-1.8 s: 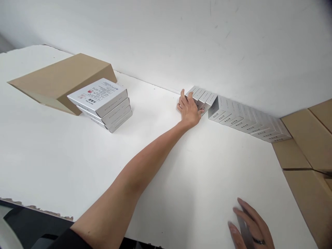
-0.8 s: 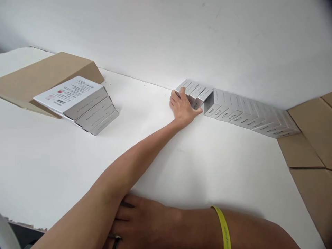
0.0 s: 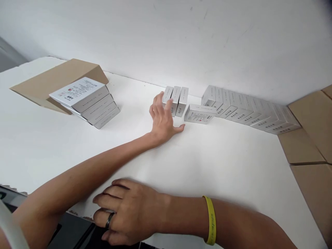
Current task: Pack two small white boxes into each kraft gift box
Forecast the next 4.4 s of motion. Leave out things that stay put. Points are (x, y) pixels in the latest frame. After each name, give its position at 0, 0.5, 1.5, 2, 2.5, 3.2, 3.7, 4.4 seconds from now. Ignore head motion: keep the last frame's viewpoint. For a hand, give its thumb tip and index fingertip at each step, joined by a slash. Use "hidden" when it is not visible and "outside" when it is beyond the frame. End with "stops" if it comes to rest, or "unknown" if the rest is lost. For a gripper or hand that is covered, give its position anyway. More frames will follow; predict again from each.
bunch of small silver-white boxes: (179, 102) (177, 102) (183, 105) (184, 102) (176, 107) (163, 112) (163, 117) (158, 118)
left hand: (182, 127)/(176, 100) (196, 116)/(207, 109) (191, 111)/(180, 86) (193, 107)/(185, 88) (178, 124)/(175, 96) (170, 132)/(158, 100) (173, 123)/(170, 95) (158, 138)/(147, 108)

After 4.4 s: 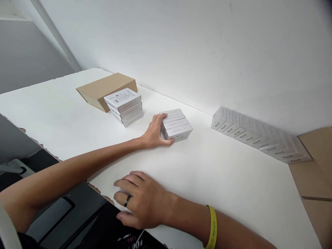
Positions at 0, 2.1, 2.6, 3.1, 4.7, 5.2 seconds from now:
bunch of small silver-white boxes: (176, 125) (171, 99) stops
small white printed box: (122, 99) hidden hidden hidden (126, 101) (173, 136)
left hand: (173, 142)/(168, 116) (170, 156)/(172, 155) (172, 154)/(172, 152) (149, 174)/(160, 161) (123, 115)/(102, 99) (172, 146)/(169, 116)

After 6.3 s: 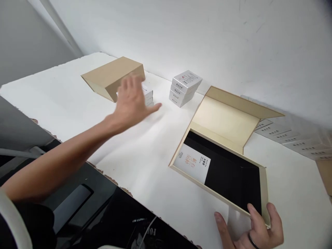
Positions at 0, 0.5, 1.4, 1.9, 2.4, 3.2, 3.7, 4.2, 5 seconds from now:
kraft gift box: (223, 164) (224, 165) (228, 169) (224, 165) (224, 165) (224, 162) (222, 154) (222, 169) (223, 167)
small white printed box: (147, 93) (144, 80) (197, 162) stops
small white printed box: (149, 100) (149, 100) (149, 100) (137, 101) (163, 115) (197, 156) (233, 189) stops
small white printed box: (150, 104) (150, 104) (150, 104) (150, 104) (150, 104) (150, 104) (150, 104) (140, 105) (135, 120)
left hand: (160, 107)/(149, 85) (157, 91)/(142, 67) (208, 200)/(226, 166) (140, 115)/(124, 99) (173, 132)/(167, 102) (194, 170)/(196, 149) (249, 212)/(246, 189) (142, 117)/(128, 101) (133, 133)/(127, 117)
right hand: (215, 207)/(225, 206) (217, 213)/(231, 206) (217, 210)/(222, 211) (217, 214)/(230, 208) (217, 208)/(226, 209) (215, 211)/(252, 206) (221, 212)/(272, 213) (219, 217)/(249, 208) (219, 224)/(218, 218)

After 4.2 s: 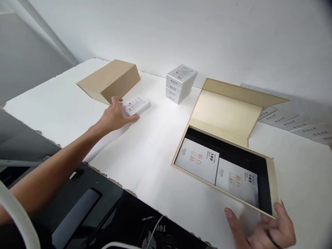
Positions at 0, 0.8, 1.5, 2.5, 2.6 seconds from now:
kraft gift box: (226, 163) (228, 161) (218, 150) stops
small white printed box: (136, 107) (131, 123) (245, 169) (260, 181) (258, 181)
left hand: (140, 118)/(125, 104) (130, 135)/(124, 120) (198, 170)/(206, 134) (238, 196)/(227, 159) (233, 199)/(227, 161)
right hand: (226, 212)/(256, 201) (227, 219)/(226, 212) (224, 206)/(270, 199) stops

